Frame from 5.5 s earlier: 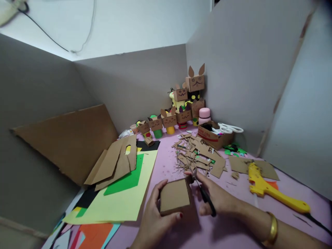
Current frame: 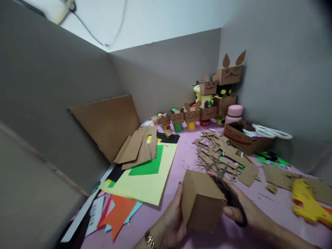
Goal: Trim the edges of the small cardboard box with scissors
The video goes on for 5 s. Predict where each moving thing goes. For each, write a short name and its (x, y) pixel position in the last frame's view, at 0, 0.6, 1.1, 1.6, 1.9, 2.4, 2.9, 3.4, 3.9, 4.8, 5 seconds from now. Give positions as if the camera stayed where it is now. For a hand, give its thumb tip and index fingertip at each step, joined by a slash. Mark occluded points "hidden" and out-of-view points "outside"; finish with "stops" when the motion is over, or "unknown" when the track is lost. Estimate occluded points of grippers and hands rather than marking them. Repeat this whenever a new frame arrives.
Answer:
small cardboard box: (202, 201) (215, 184) (211, 187) stops
black-handled scissors: (225, 190) (237, 178) (233, 178) stops
stack of colored paper sheets topped with cardboard pieces: (144, 167) (144, 167) (143, 157) (143, 157) (143, 157) (141, 155) (141, 156) (141, 156) (142, 161) (142, 158) (143, 158)
left hand: (184, 182)/(210, 188) (181, 197)/(184, 192) (149, 176)/(152, 163) (158, 182)/(151, 161) (147, 173)/(151, 168) (143, 175)/(148, 174) (139, 192)/(149, 173) (139, 180)/(143, 175) (144, 180)/(141, 178) (136, 173)/(133, 173) (135, 173)/(133, 172)
right hand: (227, 213)/(206, 175) (233, 179)/(219, 166) (229, 180)/(215, 165) (229, 182)/(215, 166) (229, 182)/(215, 167) (229, 181)/(216, 167) (228, 181)/(217, 168) (229, 180)/(217, 166) (228, 180)/(216, 167) stops

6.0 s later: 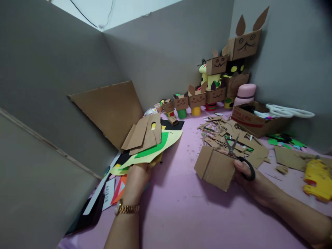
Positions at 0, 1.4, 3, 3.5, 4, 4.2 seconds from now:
stack of colored paper sheets topped with cardboard pieces: (148, 146) (145, 138) hidden (145, 142) stops
left hand: (153, 164)/(150, 163) (138, 154)/(133, 153) unknown

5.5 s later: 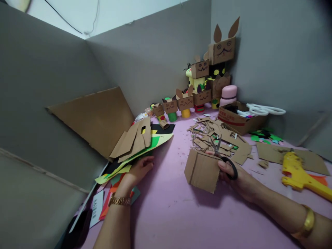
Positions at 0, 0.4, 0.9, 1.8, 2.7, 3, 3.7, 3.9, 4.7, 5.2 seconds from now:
small cardboard box: (203, 171) (201, 168) (201, 172) (211, 170) (210, 170) (210, 171) (211, 175) stops
black-handled scissors: (222, 158) (222, 156) (221, 158) (234, 155) (233, 154) (233, 155) (231, 159) stops
stack of colored paper sheets topped with cardboard pieces: (135, 149) (134, 145) (138, 151) (138, 147) (137, 147) (138, 145) (137, 158) (136, 160) (138, 151) (137, 150)
left hand: (154, 161)/(154, 159) (152, 160)/(152, 156) (166, 168)/(164, 170) (146, 156)/(144, 152) (145, 164)/(143, 158) (140, 159)/(137, 154) (154, 183)/(153, 174) (155, 182)/(153, 175) (146, 172)/(146, 161) (141, 165)/(141, 158)
right hand: (216, 161)/(207, 153) (216, 159)/(206, 151) (219, 162)/(204, 153) (231, 156)/(213, 159) (229, 156)/(213, 160) (229, 157)/(215, 161) (227, 159)/(214, 155) (227, 160)/(214, 153) (229, 159)/(215, 161) (230, 159)/(225, 170)

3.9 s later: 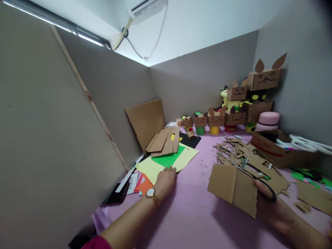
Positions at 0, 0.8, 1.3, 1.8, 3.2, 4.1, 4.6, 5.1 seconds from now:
small cardboard box: (233, 189) (232, 187) (232, 187) (231, 188) (231, 189) (223, 188) (215, 186) (215, 199)
black-handled scissors: (257, 181) (257, 178) (257, 179) (257, 179) (257, 180) (243, 181) (242, 181) (240, 198)
stack of colored paper sheets topped with cardboard pieces: (167, 156) (168, 150) (168, 149) (168, 148) (169, 148) (165, 156) stops
left hand: (177, 179)/(176, 173) (172, 168)/(174, 159) (170, 161)/(170, 156) (168, 160)/(168, 155) (170, 161)/(168, 157) (222, 189)/(214, 165) (208, 185)/(212, 169) (211, 185)/(224, 185)
right hand: (252, 180)/(240, 171) (253, 178)/(239, 177) (254, 178)/(248, 188) (253, 179)/(243, 184) (252, 180)/(240, 184) (241, 191)/(224, 167) (240, 186)/(224, 169) (239, 216)/(218, 182)

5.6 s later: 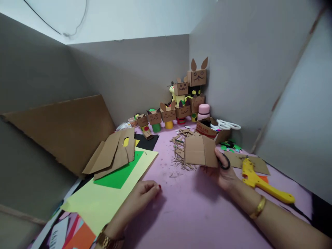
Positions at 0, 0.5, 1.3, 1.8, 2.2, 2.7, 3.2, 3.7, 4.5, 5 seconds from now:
small cardboard box: (193, 170) (203, 145) (201, 152) (186, 171) (176, 184) (168, 183) (160, 177) (163, 180) (169, 185) (168, 186)
black-handled scissors: (214, 172) (225, 155) (222, 157) (207, 168) (198, 172) (196, 173) (192, 179) (196, 175) (195, 178) (195, 179)
left hand: (161, 189)/(159, 200) (170, 178)/(160, 165) (181, 214)/(170, 171) (181, 180)/(164, 158) (177, 190)/(165, 166) (165, 182)/(161, 167) (154, 173)/(155, 165) (160, 183)/(155, 161) (168, 193)/(163, 165) (165, 196)/(161, 166)

